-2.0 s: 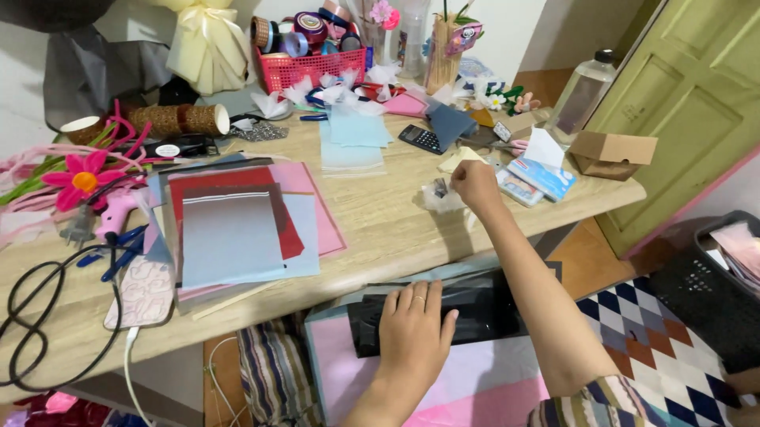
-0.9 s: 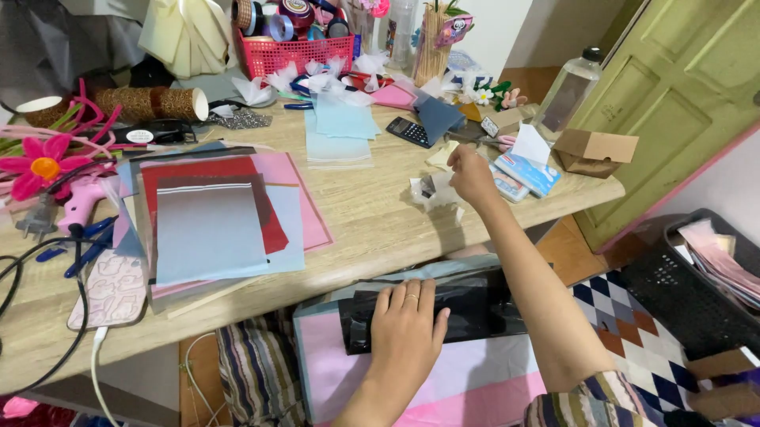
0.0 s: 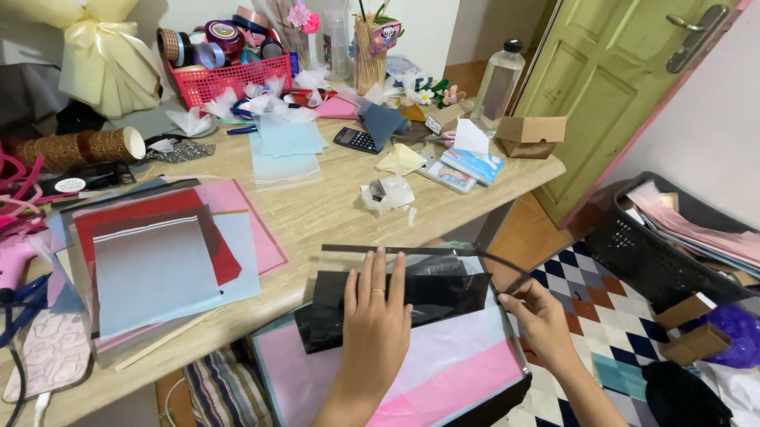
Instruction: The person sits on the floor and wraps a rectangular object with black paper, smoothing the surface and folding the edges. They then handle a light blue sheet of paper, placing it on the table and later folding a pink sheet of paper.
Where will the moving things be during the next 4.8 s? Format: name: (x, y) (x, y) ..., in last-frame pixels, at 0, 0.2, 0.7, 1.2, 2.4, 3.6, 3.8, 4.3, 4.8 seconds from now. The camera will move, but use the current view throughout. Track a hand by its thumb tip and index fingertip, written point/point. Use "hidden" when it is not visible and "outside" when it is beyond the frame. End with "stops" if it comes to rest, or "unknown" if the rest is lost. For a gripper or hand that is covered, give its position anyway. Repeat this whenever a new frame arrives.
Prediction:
black wrapping sheet with clear border: (416, 297) (413, 288) (385, 282) (379, 323) (394, 338) (405, 347) stops
left hand: (408, 302)/(403, 257) (424, 308)/(430, 257) (474, 308)/(520, 253) (457, 314)/(474, 319) (451, 399)/(452, 402) (433, 410)/(443, 375) (402, 397)/(401, 357) (276, 387)/(286, 364) (316, 395)/(302, 351)
right hand: (502, 297)/(508, 297) (512, 299)/(509, 292) (524, 301)/(519, 292) (506, 316)/(502, 299) (525, 285)/(521, 292) (445, 184)/(432, 183) (413, 158)/(398, 156) (383, 204)/(377, 186) (370, 196)/(376, 168)

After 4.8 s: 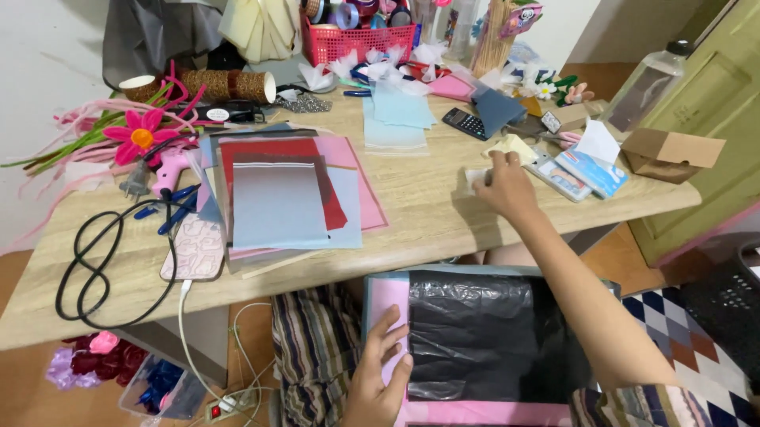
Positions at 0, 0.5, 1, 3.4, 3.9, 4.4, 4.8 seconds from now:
black wrapping sheet with clear border: (489, 336) (497, 346) (505, 263) hidden hidden hidden (714, 329)
left hand: (406, 354)/(397, 311) (426, 357)/(394, 303) (412, 287)/(402, 238) (423, 306)/(410, 285) (399, 294)/(381, 281) (465, 316)/(470, 293) (532, 360)/(526, 318)
right hand: (479, 182)/(490, 155) (509, 369)/(486, 296) (580, 262)/(552, 241) unknown

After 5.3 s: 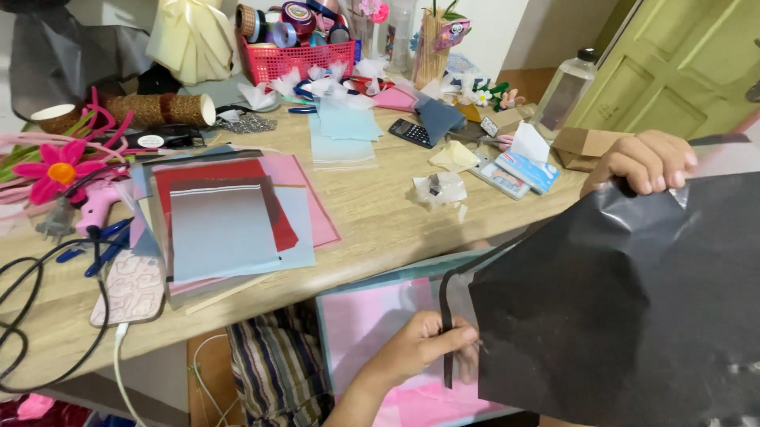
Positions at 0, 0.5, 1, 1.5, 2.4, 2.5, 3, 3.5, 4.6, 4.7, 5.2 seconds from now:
black wrapping sheet with clear border: (617, 302) (447, 337) (472, 330) (474, 327) (468, 375) (467, 374) (459, 354) (421, 338) (261, 235) (246, 201) (230, 215)
left hand: (474, 334)/(475, 356) (330, 378)/(345, 388) (405, 355)/(413, 371) (403, 346)/(402, 358) (393, 372)/(398, 342) (373, 366)/(385, 346) (347, 350)/(366, 334) (317, 342)/(338, 323) (224, 251)/(206, 205) (205, 217)/(181, 172) (172, 219)/(156, 176)
right hand: (687, 169)/(695, 173) (545, 201)/(545, 208) outside/(406, 409) (397, 398)/(405, 404) (478, 317)/(484, 325) (550, 282)/(552, 279) (622, 270)/(608, 266) (496, 274)/(501, 249) (513, 213)/(521, 185) (515, 209)/(523, 186) (509, 210)/(510, 197)

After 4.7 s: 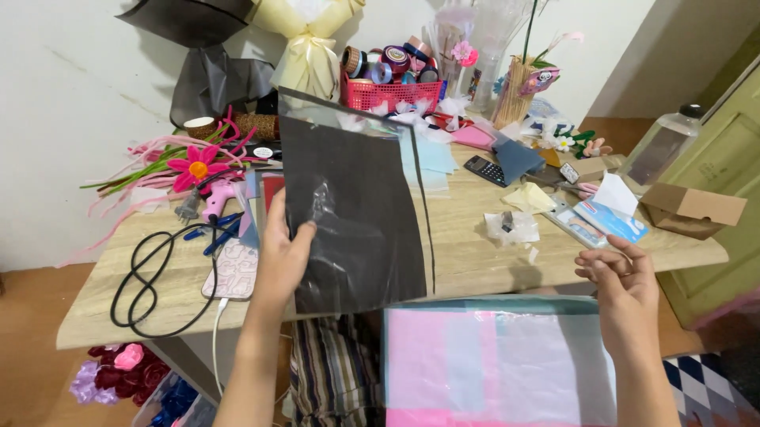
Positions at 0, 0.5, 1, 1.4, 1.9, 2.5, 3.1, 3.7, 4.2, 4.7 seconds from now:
black wrapping sheet with clear border: (350, 213) (322, 224) (326, 228) (314, 231) stops
left hand: (311, 222)/(298, 183) (274, 221)/(269, 183) (307, 215)/(301, 191) (394, 251)/(399, 217) (441, 371)/(422, 358) (390, 299)/(390, 261) (469, 363)/(452, 317) (462, 356)/(448, 315) (461, 355)/(446, 313) (460, 338)/(473, 346)
right hand: (598, 261)/(609, 239) (591, 261)/(593, 247) (573, 230)/(567, 225) (534, 218)/(530, 217) (518, 226)/(508, 215) (559, 243)/(559, 226) (496, 356)/(481, 322) (487, 366)/(481, 367) (526, 404)/outside (500, 382)/(488, 347)

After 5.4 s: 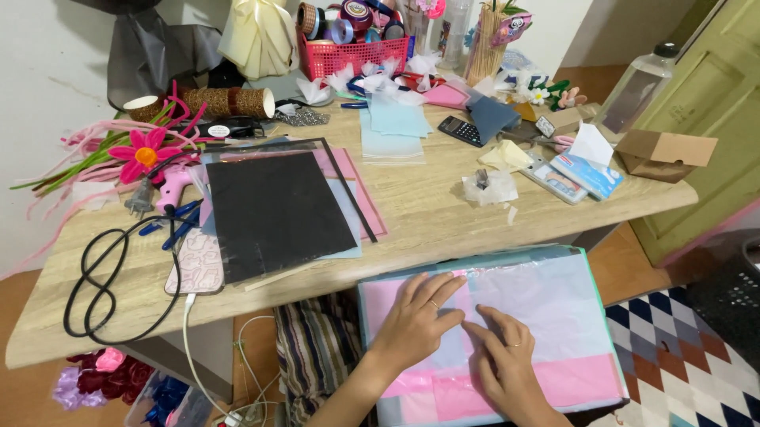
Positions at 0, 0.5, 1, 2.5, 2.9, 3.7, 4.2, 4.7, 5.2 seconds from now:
left hand: (447, 306)/(454, 318) (433, 307)/(451, 317) (430, 306)/(450, 312) (439, 310)/(457, 319) (443, 314)/(446, 319) (443, 313)/(448, 318) (440, 313)/(444, 319) (438, 310)/(442, 317) (440, 308)/(453, 293)
right hand: (485, 346)/(464, 323) (466, 341)/(460, 336) (470, 345)/(466, 349) (452, 378)/(463, 374) (455, 382)/(468, 389) (563, 314)/(567, 335) (501, 342)/(512, 345) (461, 375)/(452, 362) (434, 369)/(442, 379)

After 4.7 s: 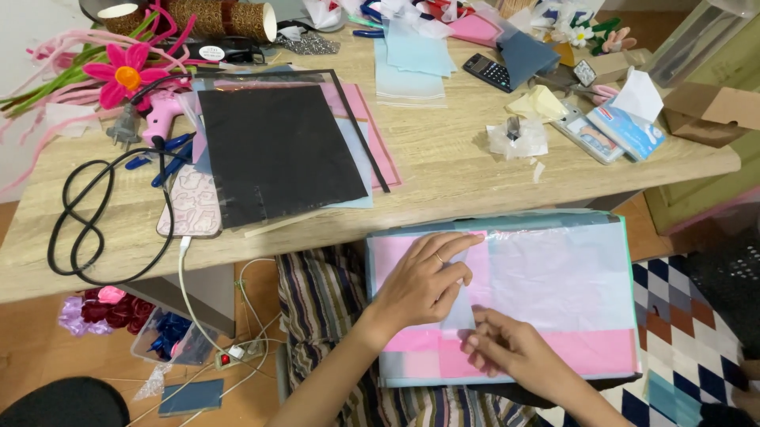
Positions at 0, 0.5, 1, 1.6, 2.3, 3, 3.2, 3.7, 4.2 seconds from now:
translucent light blue sheet: (427, 285) (429, 283) (434, 280) (434, 274) (438, 289) (433, 290) (430, 290) (431, 306) (427, 294)
left hand: (456, 273)/(461, 282) (461, 272)/(476, 256) (430, 247)/(445, 215) (372, 290)/(388, 297) (408, 311)/(412, 331) (403, 314)/(411, 343) (399, 314)/(412, 335) (400, 315)/(426, 329) (397, 314)/(394, 337)
right hand: (472, 339)/(462, 325) (444, 331)/(452, 341) (442, 318)/(457, 332) (465, 326)/(486, 353) (479, 346)/(477, 359) (419, 359)/(417, 340) (433, 343)/(431, 347) (503, 275)/(495, 281) (653, 207)/(661, 196)

